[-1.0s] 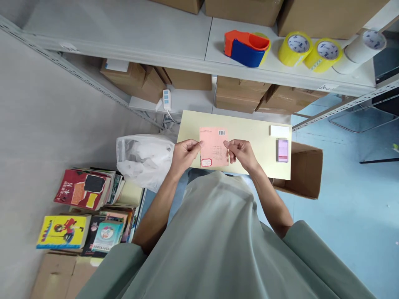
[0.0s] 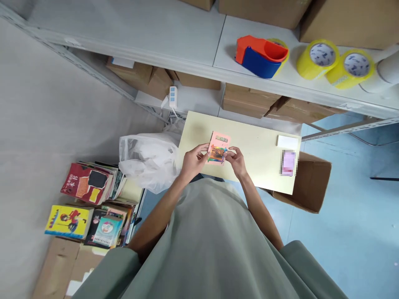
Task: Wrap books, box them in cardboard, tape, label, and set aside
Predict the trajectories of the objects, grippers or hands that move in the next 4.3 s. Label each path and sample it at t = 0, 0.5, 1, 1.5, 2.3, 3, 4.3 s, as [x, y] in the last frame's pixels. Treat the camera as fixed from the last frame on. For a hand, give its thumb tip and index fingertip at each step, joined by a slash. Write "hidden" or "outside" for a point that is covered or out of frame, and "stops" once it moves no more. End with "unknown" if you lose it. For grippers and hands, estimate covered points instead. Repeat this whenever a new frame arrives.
small pink book: [218, 148] [204, 142] [197, 131] stops
white foam wrapping sheet: hidden hidden hidden hidden [138, 121] [215, 153] [237, 150]
left hand: [209, 153]/[210, 145] [189, 150]/[193, 142] [163, 157]/[167, 147] [150, 143]/[154, 144] [128, 140]/[127, 144] [190, 138]/[192, 140] [231, 147]/[225, 139]
right hand: [224, 153]/[229, 150] [206, 146]/[209, 143] [197, 152]/[199, 151] [163, 149]/[172, 148] [140, 113]/[158, 117] [247, 153]/[249, 159] [245, 154]/[248, 148]

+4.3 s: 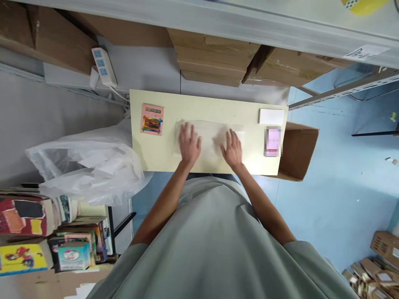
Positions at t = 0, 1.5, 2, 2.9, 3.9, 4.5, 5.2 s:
small pink book: [152, 120] [152, 120] [153, 122] [216, 136] [218, 141] stops
white foam wrapping sheet: [210, 139] [208, 140] [207, 141] [210, 140] [208, 140] [202, 138] [200, 137]
left hand: [201, 136]/[194, 125] [195, 141]/[191, 127] [152, 126]/[144, 124] [214, 141]/[208, 141] [213, 145]/[210, 145] [211, 144]/[210, 142] [220, 147]/[218, 146]
right hand: [221, 142]/[225, 132] [227, 146]/[235, 134] [207, 152]/[218, 137] [225, 149]/[222, 146] [238, 145]/[239, 144] [218, 144]/[219, 137] [217, 135]/[216, 133]

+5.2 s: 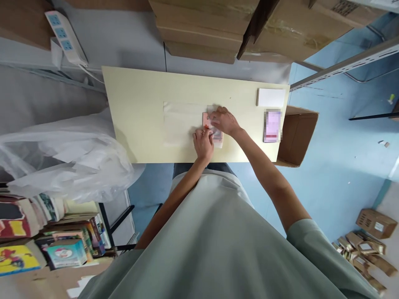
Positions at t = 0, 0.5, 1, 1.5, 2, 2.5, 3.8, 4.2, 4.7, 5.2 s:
small pink book: [211, 126] [211, 126] [205, 124] [194, 130] [194, 126] [207, 128] [182, 125] [184, 126] [140, 103] [134, 105]
white foam wrapping sheet: [192, 124] [191, 123] [188, 124] [188, 129] [190, 125] [201, 127] [182, 125] [184, 126] [140, 103] [134, 105]
left hand: [215, 134]/[213, 133] [221, 136]/[214, 132] [201, 137]/[206, 138] [195, 140]/[200, 151] [183, 135]/[185, 120] [197, 133]/[199, 119] [173, 140]/[173, 131] [176, 140]/[178, 131] [131, 122]/[135, 110] [127, 145]/[129, 127]
right hand: [212, 121]/[210, 119] [219, 120]/[211, 119] [207, 118]/[208, 110] [195, 111]/[193, 113] [203, 129]/[205, 124] [211, 132]/[213, 131] [187, 128]/[185, 126] [200, 137]/[196, 129] [160, 118]/[157, 110] [155, 138]/[156, 129]

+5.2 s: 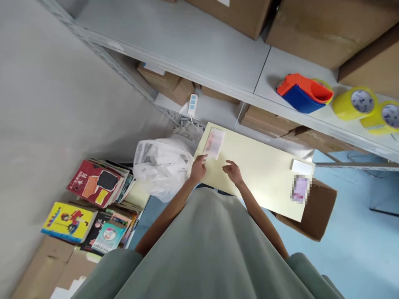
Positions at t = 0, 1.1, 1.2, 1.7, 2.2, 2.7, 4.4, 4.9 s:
large flattened cardboard box: [59, 272] [59, 272] [59, 272] [71, 292] outside outside outside outside
left hand: [202, 165]/[208, 155] [130, 274]/[117, 265] [123, 282]/[107, 276] [119, 288]/[113, 270] outside outside outside outside
right hand: [223, 167]/[223, 161] [146, 254]/[142, 246] [135, 268]/[130, 260] outside outside outside [108, 291]/[108, 292] [104, 289]/[105, 296]

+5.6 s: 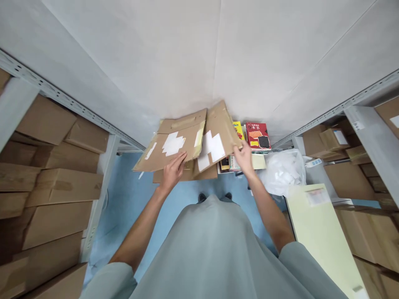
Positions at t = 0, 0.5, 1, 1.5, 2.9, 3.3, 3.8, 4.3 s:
large flattened cardboard box: [174, 141] [187, 145] [187, 145] [187, 145] hidden hidden hidden hidden
cardboard box with white labels: [215, 140] [312, 147] [394, 260] outside [379, 257] [386, 260] [385, 264] [390, 265]
left hand: [184, 162]/[188, 154] [226, 166]/[221, 151] [303, 188]/[299, 184] [358, 227]/[350, 219] unknown
right hand: [230, 142]/[232, 143] [367, 186]/[363, 190] outside outside outside/[387, 293] outside/[388, 278] outside/[386, 285] outside

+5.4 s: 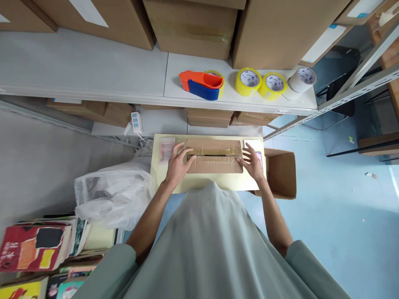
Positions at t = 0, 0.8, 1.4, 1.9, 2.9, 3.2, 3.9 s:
orange and blue tape dispenser: [202, 85] [202, 85] [202, 85] [202, 85] [199, 84] [198, 91] [163, 159]
left hand: [196, 155]/[194, 148] [192, 161]/[193, 157] [191, 162]/[192, 157] [192, 164]/[192, 158] [159, 113]/[163, 93] [150, 126]/[150, 108] [128, 171]/[136, 158]
right hand: [237, 158]/[243, 144] [235, 161]/[237, 154] [236, 163]/[237, 157] [236, 162]/[236, 157] [198, 93]/[208, 81] [193, 100]/[207, 92] [185, 172]/[188, 158]

